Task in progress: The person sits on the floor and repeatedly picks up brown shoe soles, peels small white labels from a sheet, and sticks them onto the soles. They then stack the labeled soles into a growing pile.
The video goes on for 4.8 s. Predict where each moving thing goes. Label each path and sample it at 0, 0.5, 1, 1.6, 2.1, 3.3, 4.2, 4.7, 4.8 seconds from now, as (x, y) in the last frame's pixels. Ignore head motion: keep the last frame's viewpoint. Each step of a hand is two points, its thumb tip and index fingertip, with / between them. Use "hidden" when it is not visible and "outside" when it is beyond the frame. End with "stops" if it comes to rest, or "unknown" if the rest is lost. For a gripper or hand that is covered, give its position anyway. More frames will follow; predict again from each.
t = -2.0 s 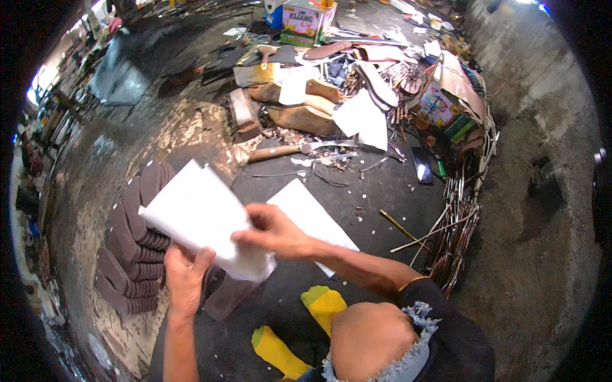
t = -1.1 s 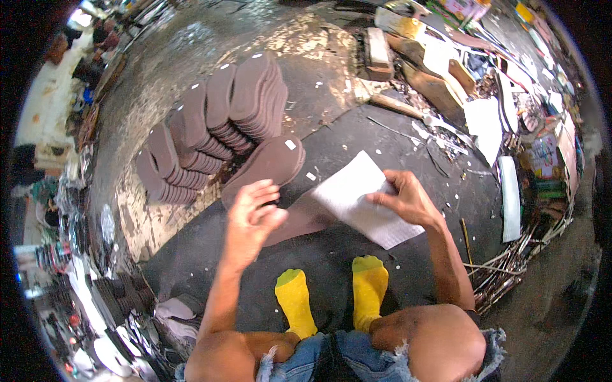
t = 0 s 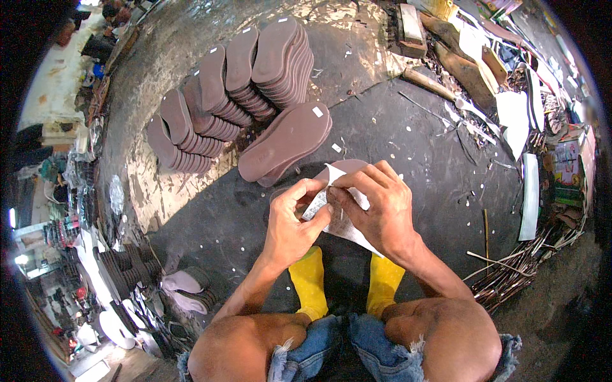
white printed label sheet: (342, 210) (343, 206) (338, 215) (339, 214) (339, 208) (233, 266) (217, 252) stops
brown shoe sole: hidden hidden hidden hidden hidden hidden (327, 186) (294, 135) (286, 138)
left hand: (330, 206)/(329, 189) (319, 193)/(322, 186) (319, 194)/(320, 181) (321, 188)/(316, 179) (322, 189)/(315, 180) (232, 210)/(224, 189) (314, 209)/(315, 185) (290, 174)/(289, 146) (309, 195)/(310, 169)
right hand: (338, 196)/(344, 187) (338, 192)/(334, 162) (347, 188)/(347, 157) (336, 197)/(339, 155) (346, 188)/(354, 153) (382, 161)/(380, 158) (362, 173)/(364, 150) (365, 168)/(364, 149) (358, 170)/(357, 149)

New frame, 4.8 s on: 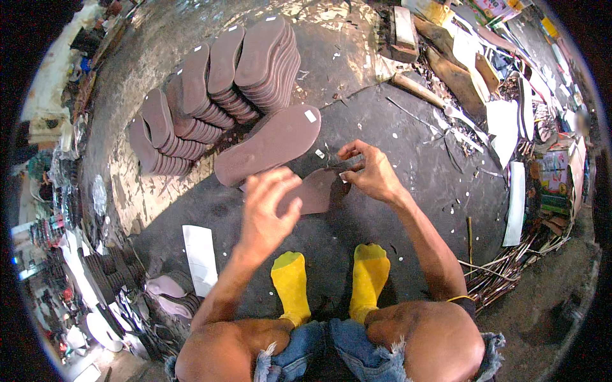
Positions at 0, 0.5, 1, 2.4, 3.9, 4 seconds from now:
stack of brown soles: (269, 145) (269, 145) (269, 145) (321, 187) (310, 53) (305, 53)
brown shoe sole: (312, 193) (280, 137) (270, 138) hidden hidden hidden
brown shoe sole: hidden (305, 194) (307, 171) hidden hidden hidden
left hand: (291, 203)/(293, 177) (265, 171)/(267, 142) (294, 204)/(291, 176) (313, 213)/(287, 178) (143, 159)/(157, 155) (141, 159)/(156, 155)
right hand: (342, 177)/(341, 155) (349, 167)/(346, 143) (366, 159)/(383, 129) (344, 206)/(369, 158) (319, 37)/(330, 42) (311, 35)/(326, 40)

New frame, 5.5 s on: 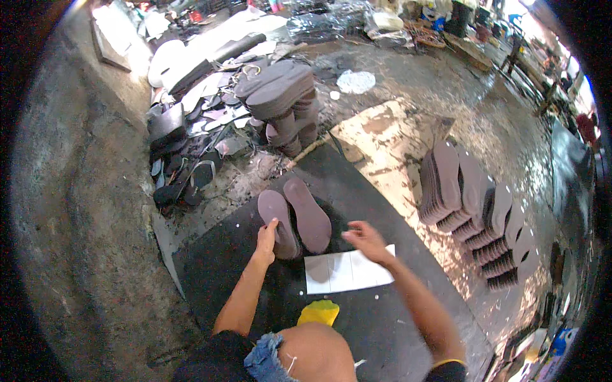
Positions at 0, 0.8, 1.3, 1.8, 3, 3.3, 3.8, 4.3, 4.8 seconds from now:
white printed label sheet: (349, 270) (349, 270) (349, 270) (349, 270) (491, 327) outside (483, 374) (473, 366) (479, 371)
bundle of brown soles: (279, 223) (430, 361) (439, 343) (434, 350) (467, 369) hidden hidden hidden hidden
left hand: (274, 218)/(274, 223) (440, 332)/(446, 297) (430, 353)/(455, 323) (428, 356)/(441, 325) (464, 333)/(471, 311) (516, 338)/(501, 326) (455, 367)/(472, 359) (488, 338)/(488, 329) (482, 359)/(478, 354)
right hand: (346, 237)/(355, 226) (455, 364)/(461, 345) (430, 365)/(453, 361) (434, 369)/(447, 371) (470, 377)/(483, 363) outside outside (464, 376)/(464, 375) (471, 369)/(480, 366)

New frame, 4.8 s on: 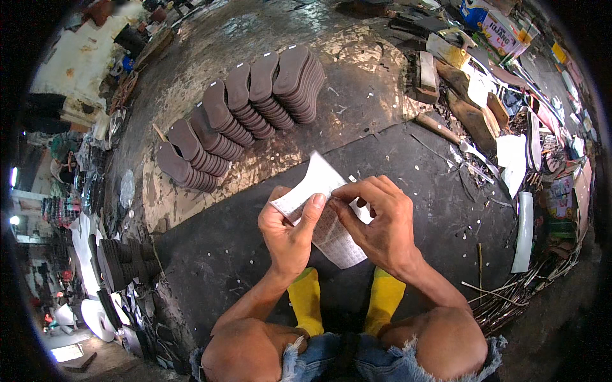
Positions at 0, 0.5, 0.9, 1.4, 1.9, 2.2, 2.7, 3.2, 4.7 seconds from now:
white printed label sheet: (325, 210) (328, 216) (323, 215) (323, 210) (331, 208) (329, 213) (328, 207) (315, 206) (233, 247)
left hand: (317, 197)/(311, 198) (322, 201)/(316, 195) (316, 200)/(312, 187) (300, 196)/(298, 182) (331, 200)/(331, 195) (332, 201)/(331, 196) (331, 207)/(330, 198) (295, 209)/(289, 194) (305, 224)/(311, 201)
right hand: (340, 207)/(340, 193) (347, 207)/(345, 194) (341, 204)/(336, 180) (348, 203)/(366, 159) (347, 209)/(356, 170) (347, 210)/(356, 171) (343, 212)/(352, 179) (363, 210)/(382, 163) (395, 202)/(402, 188)

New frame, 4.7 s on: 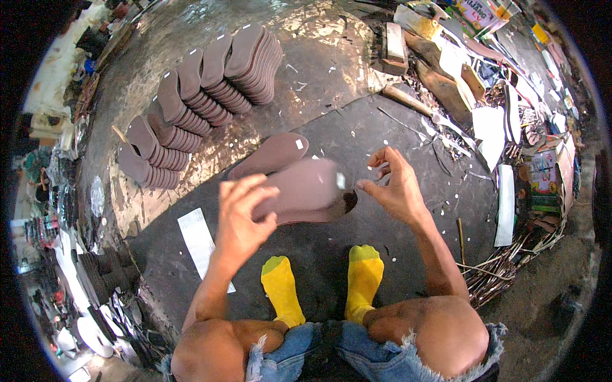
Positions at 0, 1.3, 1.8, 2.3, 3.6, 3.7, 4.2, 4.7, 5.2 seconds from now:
white printed label sheet: (201, 244) (201, 244) (199, 259) (276, 187) (272, 204) (272, 202) (273, 195) (272, 200) (220, 231)
left hand: (268, 212)/(271, 187) (264, 194)/(263, 169) (207, 249)/(198, 245) (267, 184)/(267, 170) (271, 194)/(267, 181) (269, 193)/(266, 181) (291, 202)/(284, 192) (291, 207)/(285, 196) (212, 218)/(203, 198)
right hand: (363, 181)/(370, 166) (371, 177)/(384, 144) (377, 176)/(380, 157) (316, 184)/(320, 153) (317, 191)/(325, 151) (310, 198)/(319, 150) (309, 202)/(312, 160) (300, 210)/(308, 168) (360, 181)/(361, 156)

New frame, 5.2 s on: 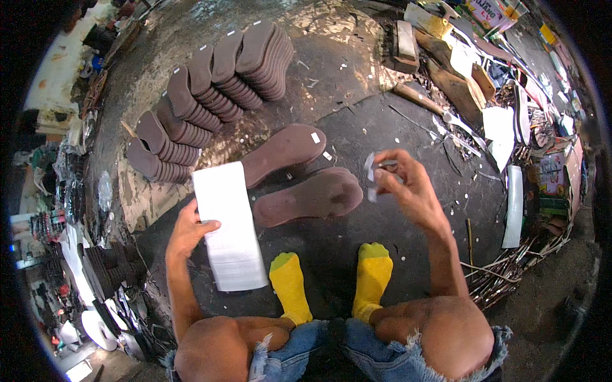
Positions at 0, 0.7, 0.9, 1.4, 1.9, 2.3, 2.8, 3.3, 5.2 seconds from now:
white printed label sheet: (230, 226) (212, 224) (212, 224) (212, 224) (212, 224) (212, 224) (212, 224) (274, 173) (226, 259)
brown shoe sole: hidden (306, 198) (313, 195) (282, 145) hidden hidden hidden hidden hidden
brown shoe sole: hidden hidden hidden (315, 196) (290, 149) (279, 153) hidden hidden hidden
brown shoe sole: hidden hidden hidden hidden (310, 196) (316, 195) (279, 154) stops
left hand: (222, 213)/(213, 193) (269, 185)/(269, 161) (289, 213)/(293, 187) (283, 193)/(285, 165) (277, 183)/(278, 157) (300, 225)/(303, 200) (211, 221)/(188, 204) (256, 182)/(258, 170) (216, 223)/(205, 204)
right hand: (372, 178)/(373, 153) (361, 175)/(366, 162) (351, 181)/(355, 164) (353, 181)/(354, 164) (358, 168)/(356, 152) (358, 175)/(357, 143) (403, 170)/(411, 148) (311, 193)/(314, 161) (367, 175)/(365, 173)

